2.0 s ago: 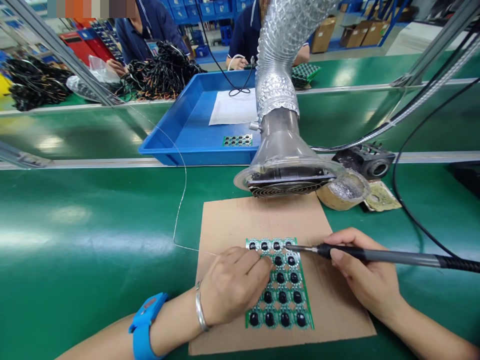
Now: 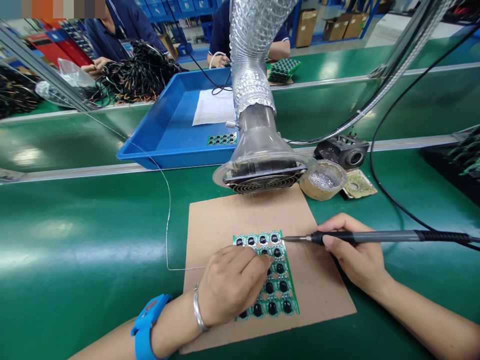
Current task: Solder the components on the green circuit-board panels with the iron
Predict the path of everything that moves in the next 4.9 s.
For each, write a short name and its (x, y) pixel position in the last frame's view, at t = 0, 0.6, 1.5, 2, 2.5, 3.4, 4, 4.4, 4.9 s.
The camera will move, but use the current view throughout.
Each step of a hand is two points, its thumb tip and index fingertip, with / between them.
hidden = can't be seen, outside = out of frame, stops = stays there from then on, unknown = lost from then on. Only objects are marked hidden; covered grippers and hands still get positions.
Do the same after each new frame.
black and grey soldering iron: (359, 237) (359, 238) (365, 245) (323, 260) (321, 262) (319, 262) (324, 260) (339, 249) (337, 258)
thin silver solder wire: (169, 200) (168, 200) (155, 199) (148, 198) (147, 199) (148, 199) (146, 199) (146, 204) (152, 202)
left hand: (263, 265)/(267, 264) (264, 264)/(268, 264) (243, 274)/(236, 281) (224, 289)/(215, 301) (230, 283)/(223, 292) (231, 286)/(223, 295) (230, 284)/(225, 291) (242, 300)/(244, 297) (243, 293)/(245, 292)
right hand: (324, 234)/(322, 233) (324, 236)/(322, 235) (330, 241)/(326, 239) (287, 255)/(284, 255) (288, 255)/(284, 256) (287, 259)/(284, 258) (292, 256)/(289, 255) (308, 247)/(306, 242) (303, 255)/(300, 254)

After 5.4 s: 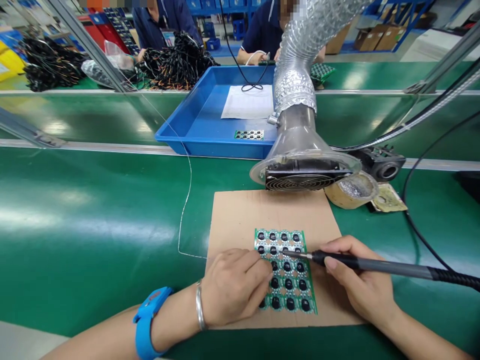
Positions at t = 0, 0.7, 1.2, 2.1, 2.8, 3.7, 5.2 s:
black and grey soldering iron: (365, 264) (364, 265) (364, 266) (384, 262) (382, 265) (382, 266) (398, 262)
thin silver solder wire: (190, 182) (192, 182) (193, 181) (202, 182) (203, 184) (204, 182) (213, 183)
left hand: (267, 277)/(268, 275) (267, 275)/(268, 273) (267, 276)/(268, 275) (276, 273)/(283, 268) (277, 270)/(283, 264) (278, 270)/(283, 265) (290, 267)/(300, 262)
right hand: (327, 256)/(325, 254) (327, 258)/(325, 256) (325, 257)/(323, 255) (345, 255)/(342, 255) (344, 257)/(343, 256) (342, 258)/(341, 257) (355, 253)/(355, 254)

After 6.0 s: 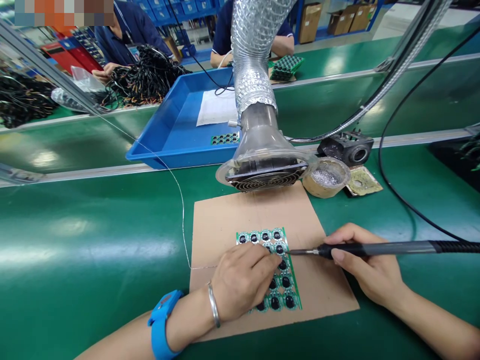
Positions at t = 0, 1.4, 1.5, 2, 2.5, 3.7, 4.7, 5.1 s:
black and grey soldering iron: (369, 249) (328, 271) (327, 271) (326, 273) (325, 274) (350, 273) (345, 276) (355, 275)
thin silver solder wire: (181, 196) (159, 205) (160, 205) (161, 203) (160, 203) (178, 198) stops
left hand: (272, 266)/(281, 259) (227, 300)/(229, 299) (228, 298)/(230, 297) (229, 296)/(232, 294) (229, 294)/(234, 290) (244, 291)/(244, 292) (245, 289)/(245, 291) (242, 289)/(244, 286)
right hand: (333, 247)/(330, 246) (294, 268)/(293, 266) (293, 269)/(292, 266) (293, 271)/(290, 268) (291, 270)/(289, 268) (312, 267)/(310, 265) (308, 272)/(306, 269) (320, 270)/(317, 266)

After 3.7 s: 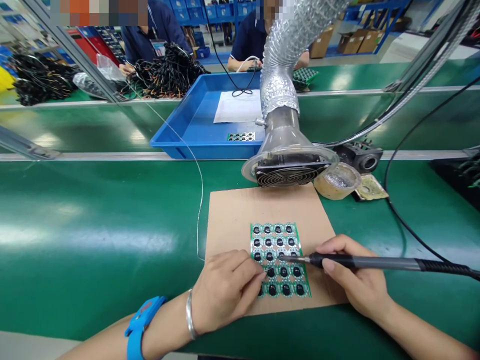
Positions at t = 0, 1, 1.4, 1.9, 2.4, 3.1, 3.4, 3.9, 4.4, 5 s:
black and grey soldering iron: (360, 262) (355, 265) (365, 263) (378, 261) (371, 263) (370, 265) (376, 264) (394, 262) (386, 265) (387, 266)
thin silver solder wire: (203, 184) (203, 184) (203, 183) (214, 180) (209, 181) (205, 182) (208, 181) (228, 177) (225, 177) (220, 177)
left hand: (258, 274)/(258, 275) (259, 272)/(259, 275) (258, 272)/(260, 269) (278, 275)/(278, 276) (274, 273)/(275, 273) (274, 273)/(275, 272) (272, 269)/(269, 270) (284, 275)/(286, 275) stops
right hand: (324, 256)/(322, 254) (320, 261)/(318, 258) (332, 259)/(329, 255) (341, 254)/(337, 253) (334, 259)/(333, 256) (333, 261)/(332, 257) (342, 259)/(340, 256) (356, 254)/(351, 251) (349, 258)/(347, 256) (348, 260)/(346, 258)

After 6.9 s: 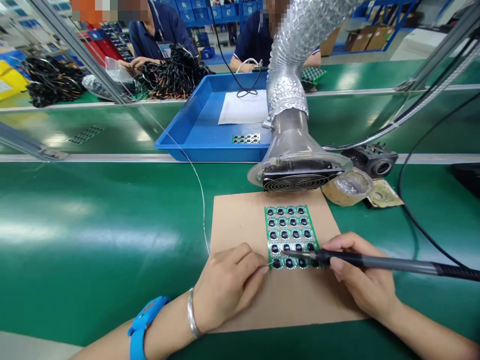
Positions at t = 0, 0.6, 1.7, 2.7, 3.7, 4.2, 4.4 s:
black and grey soldering iron: (367, 261) (362, 258) (359, 259) (375, 255) (375, 253) (372, 252) (379, 250)
left hand: (261, 269)/(264, 266) (261, 267)/(264, 264) (264, 266)/(265, 264) (261, 265)/(267, 265) (274, 262)/(276, 261) (274, 263)/(277, 262) (274, 260)/(275, 258)
right hand: (330, 254)/(326, 249) (328, 252)/(324, 248) (327, 255)/(324, 251) (344, 250)/(339, 245) (342, 249)/(340, 247) (338, 249)/(336, 248) (345, 246)/(342, 244)

